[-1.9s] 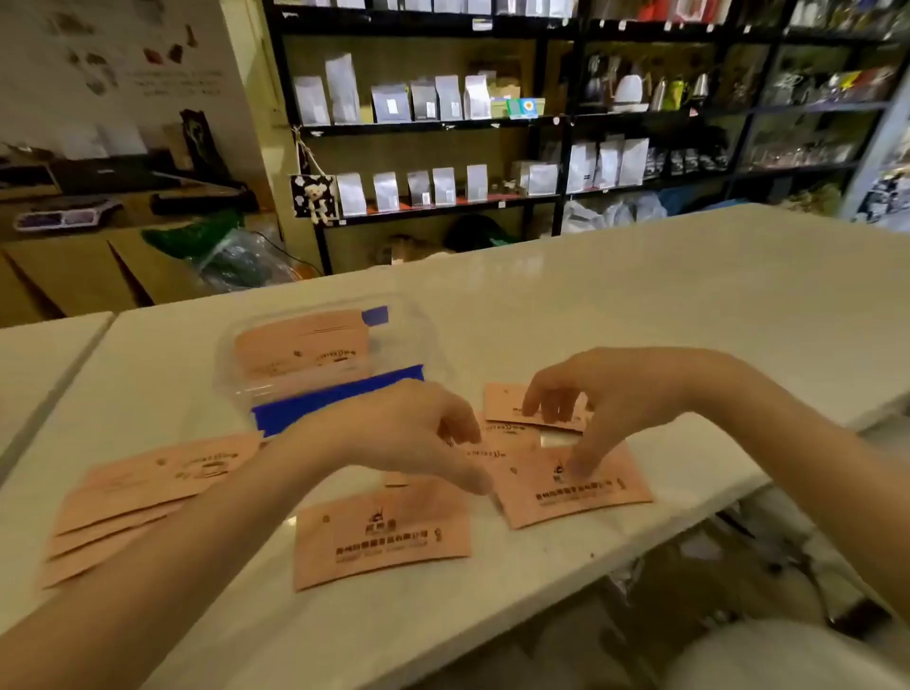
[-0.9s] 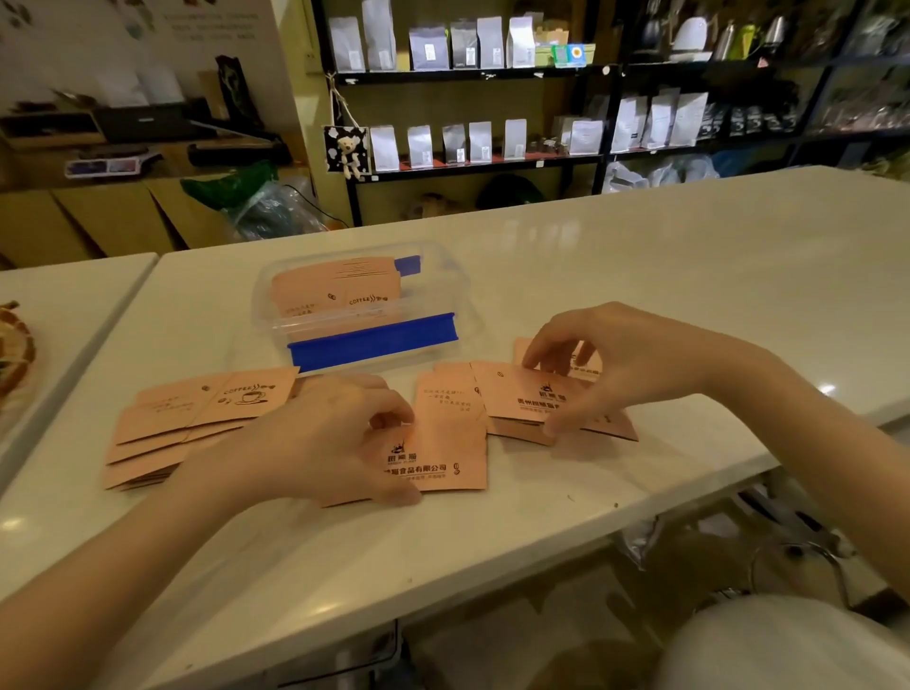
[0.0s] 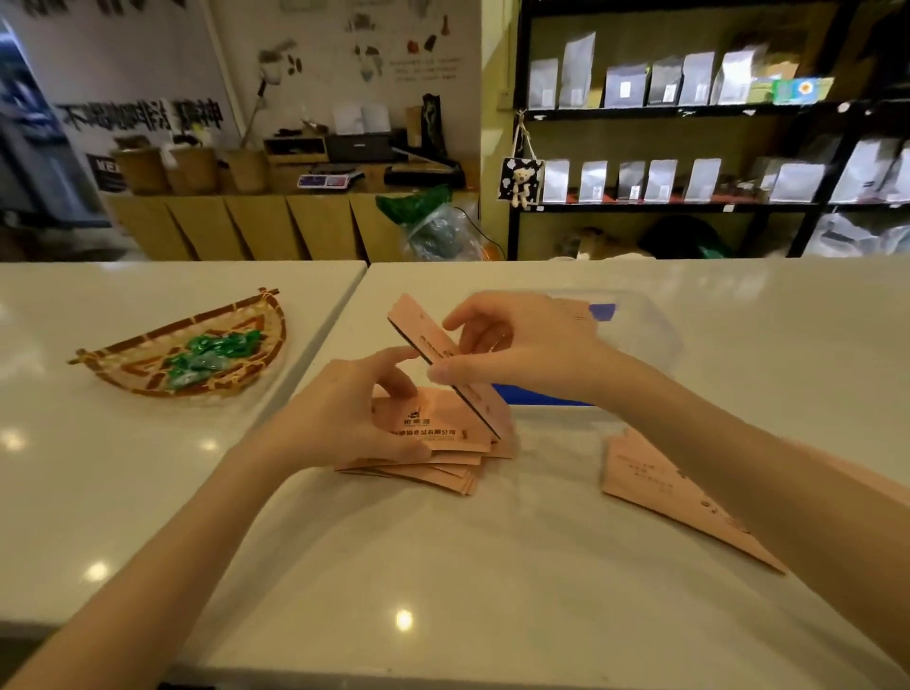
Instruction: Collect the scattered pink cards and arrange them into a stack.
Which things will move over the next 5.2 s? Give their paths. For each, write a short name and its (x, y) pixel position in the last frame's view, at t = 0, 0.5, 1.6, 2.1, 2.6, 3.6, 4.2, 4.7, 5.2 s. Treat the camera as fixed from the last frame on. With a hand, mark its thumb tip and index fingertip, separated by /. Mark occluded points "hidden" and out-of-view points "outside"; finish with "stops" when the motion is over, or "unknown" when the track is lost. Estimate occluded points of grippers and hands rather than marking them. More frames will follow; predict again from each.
pink card with company logo: (449, 363) (424, 412) (430, 417) (430, 417) hidden hidden hidden hidden hidden
pink card with coffee cup drawing: (690, 498) (690, 498) (694, 490) (697, 482) (599, 395) hidden hidden hidden hidden
pink card with company logo: (853, 474) (853, 474) (809, 467) (805, 453) (638, 344) (427, 408) (398, 404) stops
pink card with coffee cup drawing: (772, 485) (772, 485) (772, 485) (772, 485) (772, 485) (772, 485) (772, 485) (732, 477) (728, 483)
left hand: (438, 449)/(433, 356) (428, 455)/(398, 356) (728, 539)/(723, 440) (703, 513)/(719, 426) (597, 426)/(630, 299) (421, 435)/(407, 356) (647, 396)/(654, 354) (731, 511)/(721, 417) (722, 504)/(714, 423)
right hand: (426, 365)/(433, 324) (398, 438)/(410, 390) (807, 500)/(803, 431) (801, 478)/(806, 418) (639, 375)/(636, 308) (421, 432)/(426, 379) (622, 422)/(611, 372) (741, 510)/(735, 432) (743, 518)/(729, 451)

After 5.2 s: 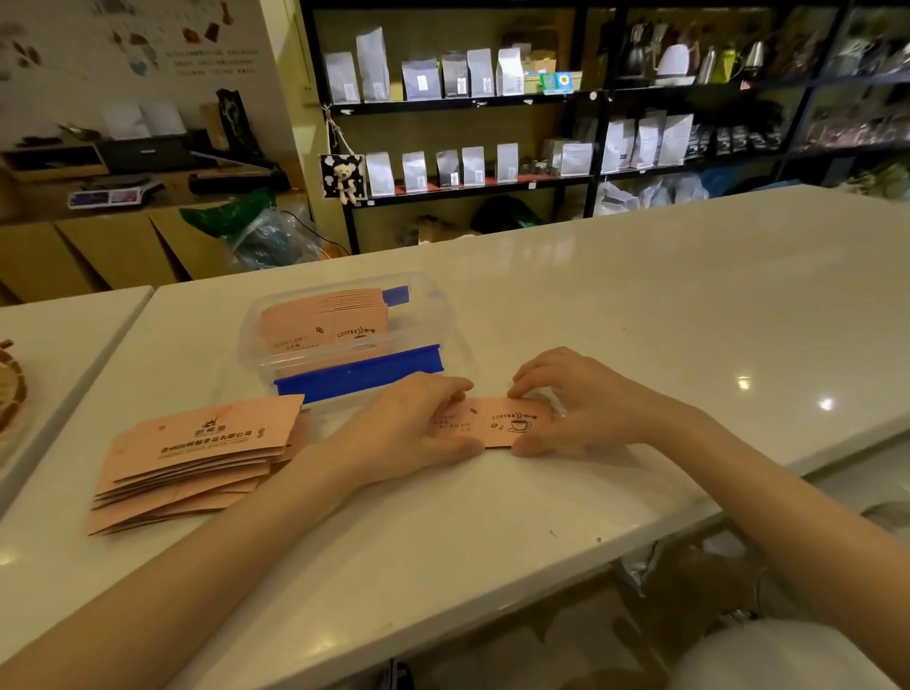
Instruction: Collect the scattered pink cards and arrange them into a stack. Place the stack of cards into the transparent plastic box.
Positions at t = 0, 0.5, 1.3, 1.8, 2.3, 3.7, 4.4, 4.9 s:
pink card with coffee cup drawing: (488, 421) (377, 376) (146, 444) (164, 447) (173, 454) hidden hidden hidden
stack of pink cards: (199, 467) (199, 467) (199, 467) (198, 471) (206, 468) (332, 417) (340, 426) (334, 425)
left hand: (490, 440)/(483, 374) (393, 403)/(391, 335) (141, 478)/(175, 424) (162, 444)/(203, 407) (170, 472)/(202, 444) (328, 449)/(326, 394) (303, 476)/(286, 405) (325, 470)/(312, 396)
right hand: (507, 446)/(499, 394) (418, 401)/(401, 347) (192, 470)/(196, 411) (211, 442)/(211, 408) (216, 457)/(224, 422) (348, 436)/(331, 384) (390, 457)/(358, 394) (375, 451)/(355, 373)

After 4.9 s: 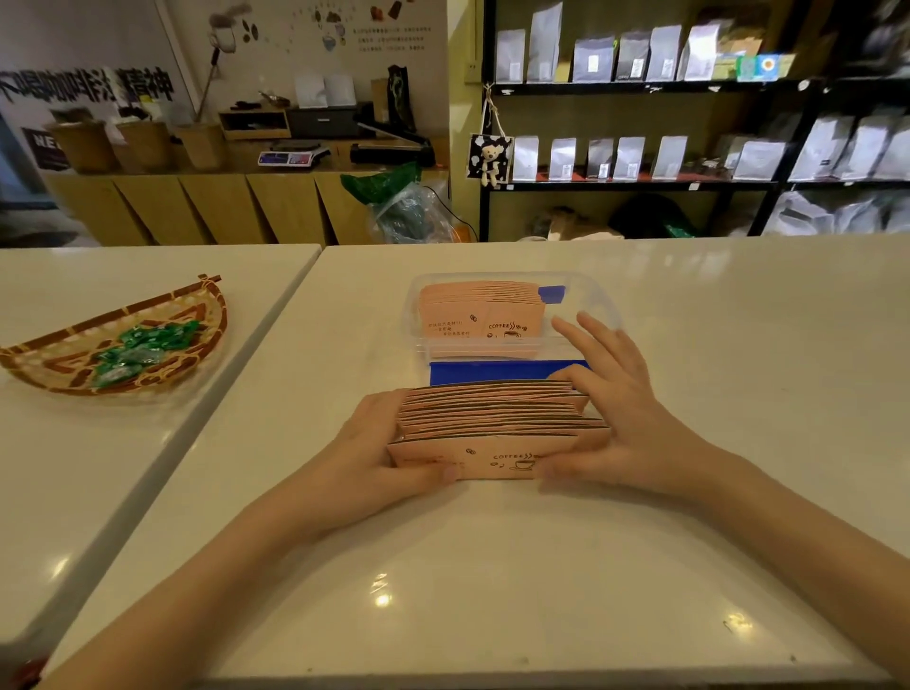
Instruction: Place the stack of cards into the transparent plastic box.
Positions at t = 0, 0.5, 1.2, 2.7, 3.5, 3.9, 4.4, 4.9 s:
stack of pink cards: (495, 428) (491, 430) (493, 435) (494, 429) (497, 393) (497, 253) (490, 316) (480, 330)
left hand: (477, 471)/(484, 396) (475, 463)/(461, 394) (481, 474)/(447, 404) (482, 469)/(454, 378) (455, 437)/(450, 371) (451, 276)/(449, 236) (451, 331)/(452, 302) (437, 342)/(439, 314)
right hand: (530, 465)/(516, 375) (515, 469)/(512, 376) (510, 486)/(527, 387) (598, 385)/(565, 371) (543, 438)/(533, 374) (543, 272)/(537, 232) (523, 329)/(519, 298) (515, 334)/(516, 311)

